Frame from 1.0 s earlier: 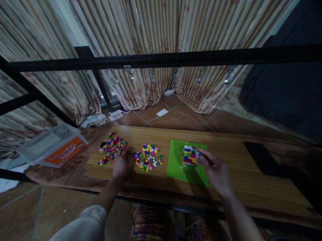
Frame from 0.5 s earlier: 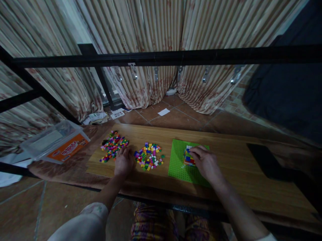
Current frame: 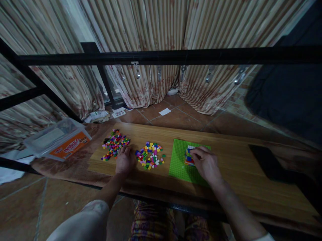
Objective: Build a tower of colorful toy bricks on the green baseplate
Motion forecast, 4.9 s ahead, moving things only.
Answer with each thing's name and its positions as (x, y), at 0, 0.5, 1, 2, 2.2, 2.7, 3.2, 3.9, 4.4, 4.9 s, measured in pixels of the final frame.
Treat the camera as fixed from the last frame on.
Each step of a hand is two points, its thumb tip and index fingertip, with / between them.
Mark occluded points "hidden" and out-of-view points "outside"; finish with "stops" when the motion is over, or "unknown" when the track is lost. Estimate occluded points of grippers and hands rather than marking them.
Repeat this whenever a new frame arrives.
magenta toy brick: hidden hidden hidden hidden hidden hidden hidden (156, 154) (157, 154) (190, 168)
right hand: (192, 152)/(189, 156) (192, 152)/(189, 153) (191, 149)/(194, 142) (200, 150)/(202, 142) (192, 166)/(202, 145) (197, 165)/(196, 144) (204, 157)/(203, 148) (157, 153)/(154, 156) (160, 154)/(157, 154) (191, 172)/(189, 166)

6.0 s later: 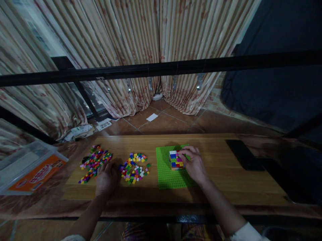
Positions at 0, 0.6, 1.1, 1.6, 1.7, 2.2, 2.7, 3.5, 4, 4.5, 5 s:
small dark toy brick: hidden hidden hidden hidden hidden (140, 179) (152, 178) (177, 157) stops
right hand: (180, 154)/(177, 156) (181, 155)/(177, 155) (191, 165)/(187, 161) (156, 187)/(152, 185) (152, 185)/(147, 183) (139, 180)/(139, 182) (153, 178)/(149, 178) (179, 158)/(176, 157) stops

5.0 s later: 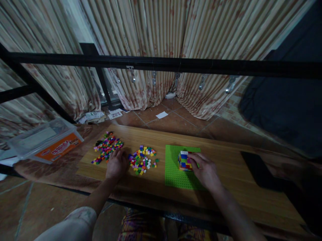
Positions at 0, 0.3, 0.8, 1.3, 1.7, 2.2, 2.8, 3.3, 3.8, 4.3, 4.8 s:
small dark toy brick: (188, 157) (188, 158) (188, 158) (188, 158) (188, 158) (183, 165) (143, 170) hidden hidden hidden hidden
right hand: (191, 159)/(186, 157) (190, 160)/(187, 160) (190, 159)/(186, 159) (190, 160)/(187, 160) (191, 162)/(186, 159) (183, 176)/(179, 171) (144, 172)/(141, 172) (150, 167)/(146, 166) (148, 164)/(145, 162) (147, 165)/(143, 165) (146, 165)/(144, 166)

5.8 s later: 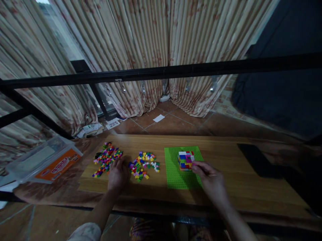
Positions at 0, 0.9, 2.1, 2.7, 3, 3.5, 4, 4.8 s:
lime green toy brick: (193, 165) (188, 159) (186, 159) (183, 162) stops
right hand: (194, 167)/(192, 164) (190, 157)/(188, 158) (190, 159)/(187, 160) (189, 159)/(187, 161) (202, 159)/(200, 157) (164, 181)/(160, 180) (146, 179)/(145, 176) (144, 166)/(145, 169)

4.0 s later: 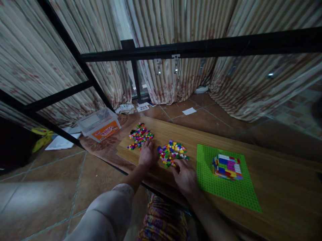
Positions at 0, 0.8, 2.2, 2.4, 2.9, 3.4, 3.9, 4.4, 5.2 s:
right hand: (173, 166)/(172, 163) (174, 154)/(173, 157) (237, 163)/(232, 163) (239, 164)/(233, 162) (240, 163)/(241, 160) unknown

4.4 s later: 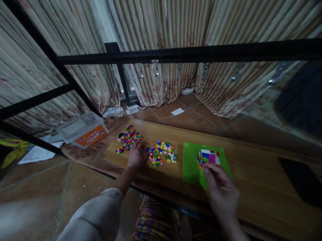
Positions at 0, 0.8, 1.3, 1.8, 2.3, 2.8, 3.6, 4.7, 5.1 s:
light purple toy brick: hidden hidden hidden hidden hidden hidden (162, 144) (203, 164) (225, 159)
left hand: (142, 149)/(145, 145) (143, 149)/(145, 146) (149, 149)/(147, 147) (147, 149)/(147, 147) stops
right hand: (206, 170)/(205, 165) (158, 172)/(155, 172) (150, 174)/(146, 171) (161, 166)/(160, 164) (168, 146)/(166, 145) (171, 146)/(170, 147) (164, 143)/(160, 143) (202, 166)/(199, 160) (224, 161)/(221, 156)

